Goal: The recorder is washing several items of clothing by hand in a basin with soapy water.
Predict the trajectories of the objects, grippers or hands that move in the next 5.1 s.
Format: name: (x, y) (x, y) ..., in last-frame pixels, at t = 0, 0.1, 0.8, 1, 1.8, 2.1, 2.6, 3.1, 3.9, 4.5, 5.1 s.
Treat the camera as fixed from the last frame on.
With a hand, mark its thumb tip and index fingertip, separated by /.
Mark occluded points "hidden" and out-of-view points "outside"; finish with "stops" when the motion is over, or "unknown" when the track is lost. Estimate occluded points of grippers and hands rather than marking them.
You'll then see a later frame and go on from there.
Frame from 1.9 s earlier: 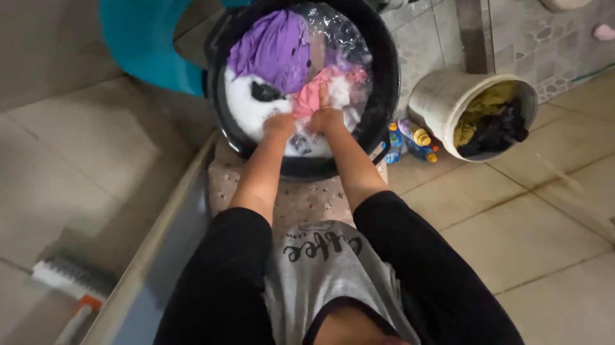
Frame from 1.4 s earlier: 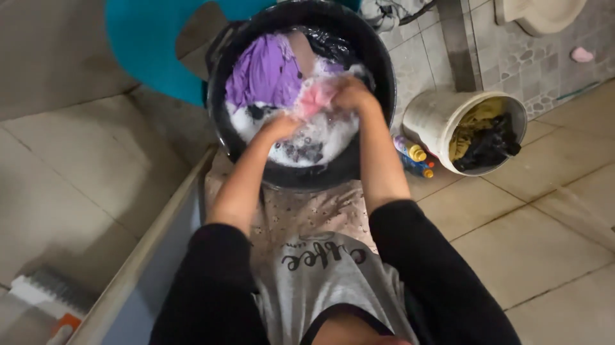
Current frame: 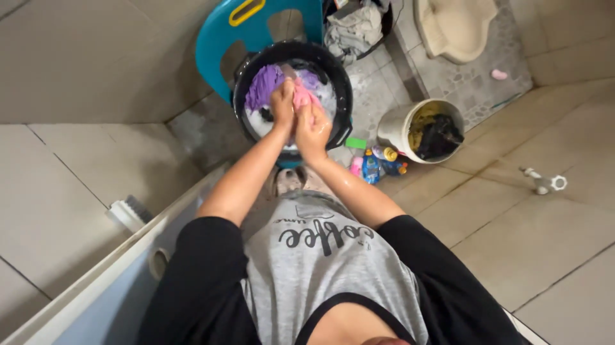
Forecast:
pink garment: (303, 98) (315, 98) (322, 77) (328, 87) (297, 119) (294, 121) (284, 133) (295, 124) (306, 133) (289, 131) (277, 106)
left hand: (294, 85)/(301, 96) (299, 87)/(307, 95) (305, 60)/(315, 71) (327, 76)/(335, 84) (278, 118)/(266, 113) (287, 142)/(283, 121) (275, 132)/(275, 137) (285, 121)/(296, 121) (299, 115)/(299, 118) (281, 105)/(291, 108) (279, 102)/(275, 101)
right hand: (311, 100)/(309, 114) (329, 83)/(323, 99) (339, 60)/(325, 70) (346, 49)/(325, 52) (320, 113)/(321, 106) (304, 123)/(317, 104) (298, 123)/(300, 120) (285, 116)/(294, 124) (300, 113)/(306, 113) (292, 99)/(295, 105) (287, 86)/(280, 90)

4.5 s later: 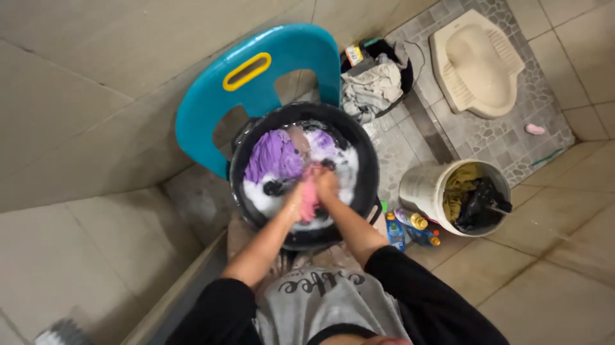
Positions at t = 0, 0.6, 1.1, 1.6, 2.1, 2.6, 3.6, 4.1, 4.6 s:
pink garment: (308, 195) (301, 171) (228, 204) (226, 204) (223, 198) (236, 193) (389, 204) (422, 186) (418, 176)
left hand: (301, 172)/(309, 174) (307, 172)/(304, 171) (207, 195)/(205, 184) (231, 216)/(228, 209) (206, 183)/(218, 181) (244, 184)/(242, 189) (409, 201)/(400, 198) (435, 193)/(431, 194) (384, 190)/(379, 194)
right hand: (311, 167)/(312, 171) (309, 157)/(301, 160) (234, 196)/(218, 195) (247, 182)/(211, 188) (236, 204)/(241, 204) (234, 262)/(234, 257) (428, 218)/(419, 211) (442, 212)/(425, 206) (395, 196)/(388, 194)

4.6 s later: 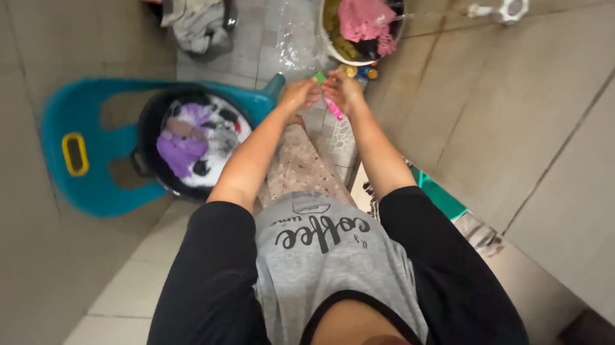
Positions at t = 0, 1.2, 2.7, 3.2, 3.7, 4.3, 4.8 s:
small dark gray garment: hidden (211, 161) (229, 158) (201, 147) (193, 116) (197, 124) (206, 133)
left hand: (315, 78)/(317, 85) (221, 175)/(200, 162) (221, 171)/(210, 151) (215, 162)/(191, 144) (193, 126)/(194, 116) (190, 116)/(198, 116) (202, 124)/(216, 130)
right hand: (336, 70)/(329, 73) (215, 163)/(214, 157) (238, 149)/(235, 142) (204, 145)/(216, 138) (177, 119)/(186, 120) (179, 113)/(188, 118) (176, 135)/(190, 139)

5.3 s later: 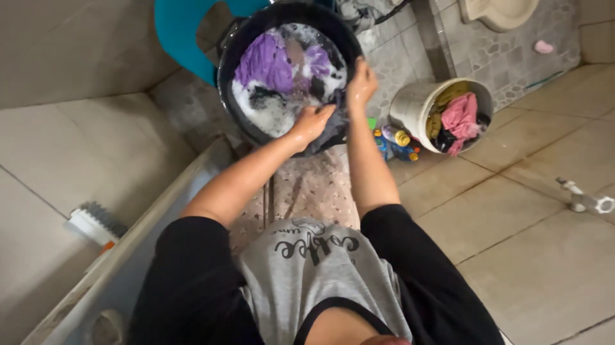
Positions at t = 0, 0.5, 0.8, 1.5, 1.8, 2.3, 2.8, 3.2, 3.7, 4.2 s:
small dark gray garment: (332, 117) (289, 124) (287, 134) (291, 125) (277, 124) (261, 160) (328, 130) (413, 129) (489, 116) (498, 108)
left hand: (327, 99)/(323, 109) (283, 149)/(282, 128) (284, 146)/(278, 130) (312, 135)/(302, 120) (267, 113)/(280, 112) (279, 148)/(273, 145) (353, 119)/(344, 122) (454, 120)/(441, 120) (509, 109)/(500, 113) (477, 101)/(473, 107)
right hand: (359, 58)/(354, 66) (302, 123)/(300, 116) (291, 127)/(295, 127) (316, 93)/(298, 95) (274, 126)/(286, 134) (255, 189)/(245, 185) (350, 141)/(361, 135) (462, 141)/(463, 137) (507, 133)/(493, 131) (495, 119)/(485, 116)

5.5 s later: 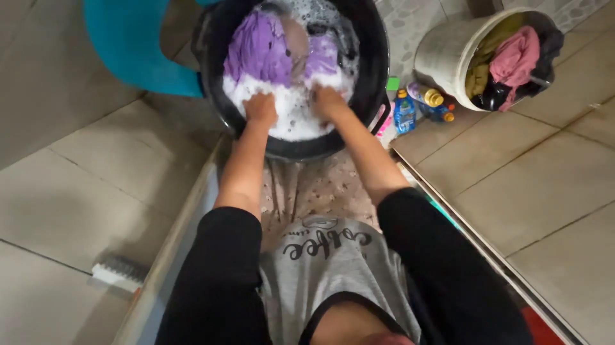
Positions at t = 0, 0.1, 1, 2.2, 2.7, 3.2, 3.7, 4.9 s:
black garment: (256, 102) (257, 96) (316, 94) (314, 142) (321, 122) (304, 123) (314, 99) (325, 93)
left hand: (270, 109)/(272, 98) (276, 106)/(278, 91) (298, 99)/(289, 83) (309, 120)/(305, 105) (336, 173)/(326, 148) (271, 118)/(286, 115) (313, 136)/(300, 134) (324, 114)/(318, 102)
right hand: (314, 102)/(316, 83) (318, 108)/(325, 72) (333, 102)/(330, 87) (336, 116)/(338, 102) (337, 92)/(328, 100) (328, 125)/(315, 123) (303, 120)/(319, 107) (334, 79)/(350, 71)

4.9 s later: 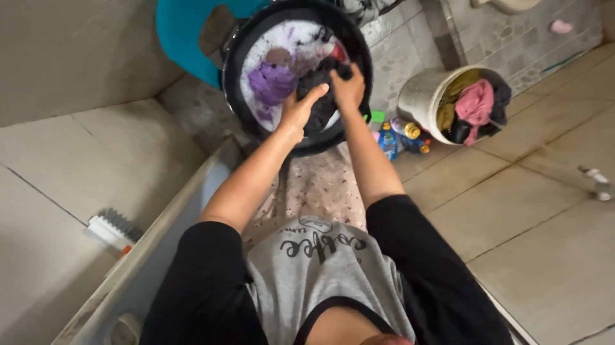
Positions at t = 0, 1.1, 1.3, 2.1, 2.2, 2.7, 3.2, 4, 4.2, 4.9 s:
black garment: (320, 94) (303, 119) (318, 105) (271, 149) (262, 148) (265, 140) (258, 171) (261, 148) (274, 136) (358, 123)
left hand: (323, 88)/(318, 83) (288, 103)/(293, 95) (307, 132)/(311, 117) (284, 177)/(257, 131) (283, 162)/(265, 127) (252, 185)/(219, 124) (267, 221)/(265, 166) (262, 117)/(264, 101) (292, 94)/(284, 88) (373, 99)/(360, 102)
right hand: (332, 69)/(346, 65) (311, 108)/(313, 104) (338, 81)/(325, 92) (265, 170)/(271, 151) (251, 186)/(262, 167) (314, 134)/(308, 106) (303, 129)/(285, 118) (253, 197)/(246, 186) (267, 194)/(252, 189) (351, 177)/(361, 153)

